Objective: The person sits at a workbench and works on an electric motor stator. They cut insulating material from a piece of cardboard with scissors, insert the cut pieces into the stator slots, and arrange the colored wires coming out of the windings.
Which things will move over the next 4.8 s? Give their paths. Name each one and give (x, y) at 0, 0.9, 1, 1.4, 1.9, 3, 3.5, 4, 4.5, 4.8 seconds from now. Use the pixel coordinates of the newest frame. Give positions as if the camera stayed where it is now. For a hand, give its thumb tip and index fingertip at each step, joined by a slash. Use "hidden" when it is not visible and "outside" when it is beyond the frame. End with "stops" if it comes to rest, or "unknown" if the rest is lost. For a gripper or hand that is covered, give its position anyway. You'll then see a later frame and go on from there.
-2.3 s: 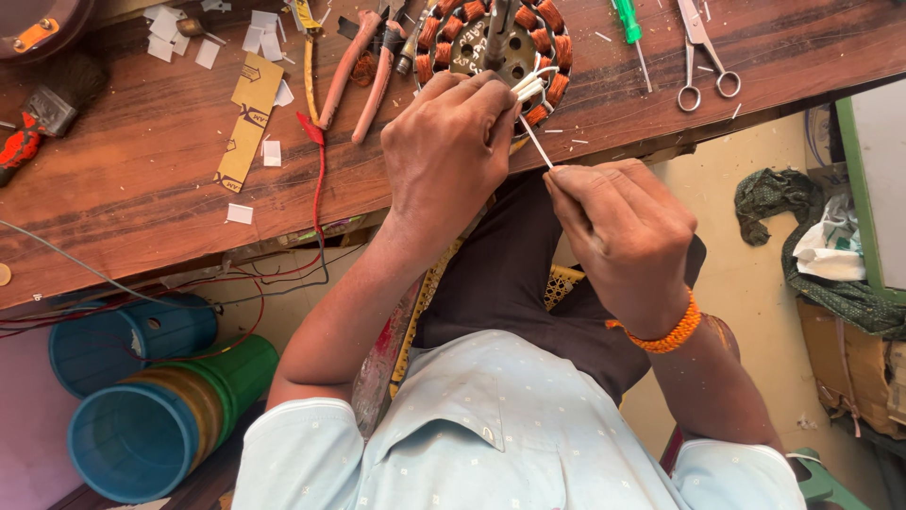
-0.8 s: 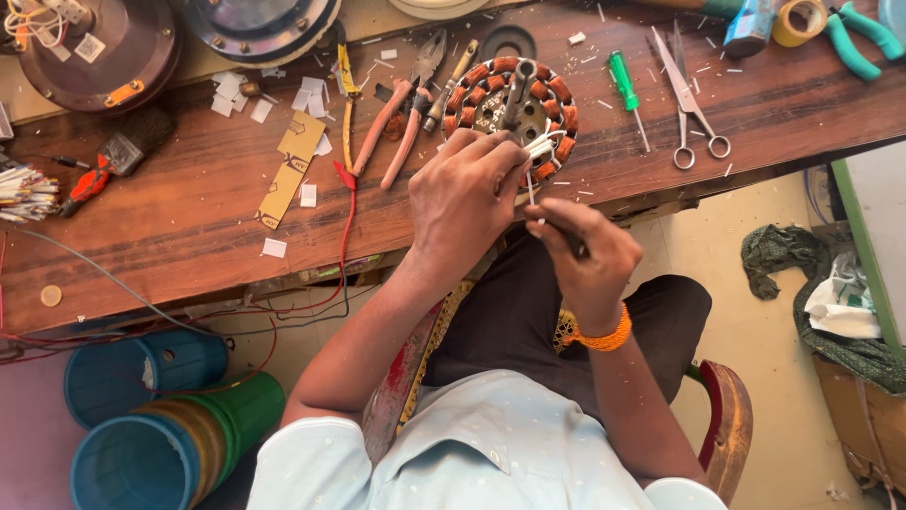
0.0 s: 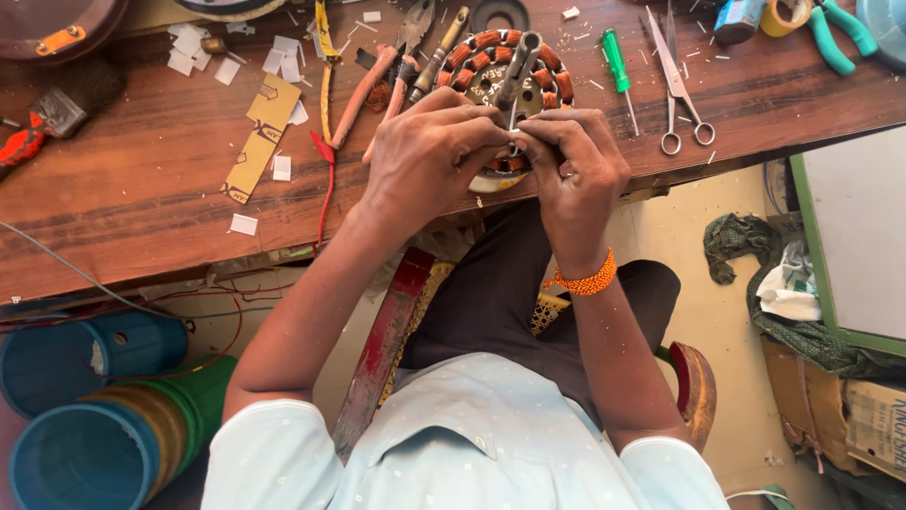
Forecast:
left hand: (501, 152)/(501, 135) (511, 153)/(503, 140) (510, 153)/(502, 140) (512, 149)/(498, 133) (519, 148)/(505, 138) (516, 145)/(506, 136) (511, 146)/(504, 136) (500, 153)/(496, 137) (506, 148)/(499, 124) (531, 160)/(526, 130)
right hand: (517, 132)/(528, 121) (536, 86)/(540, 66) (544, 96)/(546, 77) (541, 118)/(540, 108) (537, 123)/(538, 116) (535, 126)/(533, 114) (529, 131)/(532, 125) (538, 110)/(544, 117) (576, 62)/(568, 22) (573, 97)/(565, 69)

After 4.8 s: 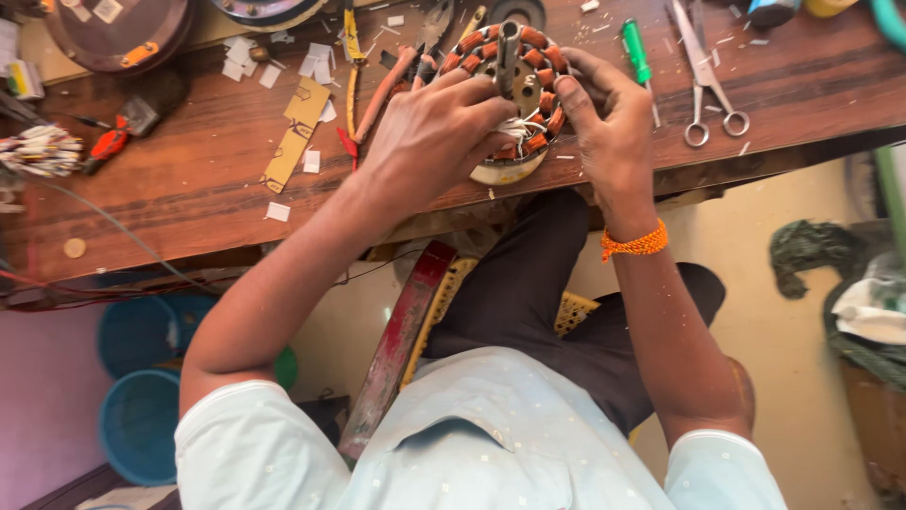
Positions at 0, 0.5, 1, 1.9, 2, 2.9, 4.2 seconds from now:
round motor stator with copper windings: (505, 93) (516, 94) (503, 85) (493, 75) (493, 76) (506, 78) (516, 81)
left hand: (515, 141)/(511, 111) (518, 141)/(512, 110) (481, 133)/(492, 104) (454, 162)/(467, 102) (456, 164)/(468, 107) (460, 123)/(468, 105) (486, 137)/(485, 121)
right hand: (561, 77)/(559, 52) (560, 93)/(578, 65) (530, 127)/(529, 109) (518, 119)/(516, 103) (517, 120)/(513, 101) (551, 94)/(545, 87) (567, 87)/(554, 99)

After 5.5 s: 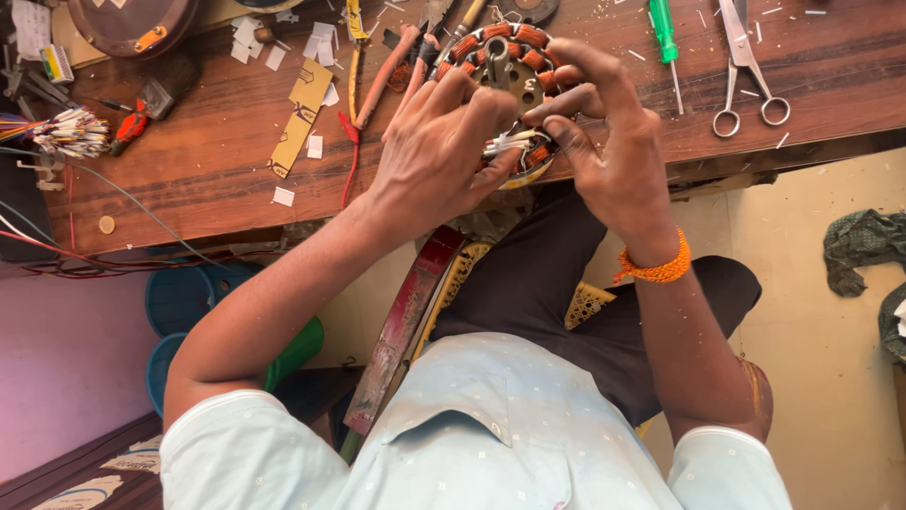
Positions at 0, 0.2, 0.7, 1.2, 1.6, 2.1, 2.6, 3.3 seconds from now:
round motor stator with copper windings: (503, 96) (507, 95) (514, 98) (505, 96) (504, 95) (501, 99) (498, 102) (487, 108)
thin white tie strip: (507, 116) (507, 116) (507, 116) (507, 116) (507, 116) (507, 116) (501, 106) (483, 121)
left hand: (516, 146)/(503, 114) (517, 152)/(506, 124) (509, 156)/(507, 140) (508, 162)/(507, 105) (464, 148)/(459, 120) (465, 155)/(468, 129) (493, 133)/(477, 119) (480, 164)/(470, 134)
right hand: (547, 121)/(560, 54) (543, 142)/(581, 35) (530, 144)/(567, 42) (534, 133)/(540, 61) (506, 139)/(525, 117) (549, 132)/(529, 109) (475, 119)/(497, 109) (657, 104)/(635, 98)

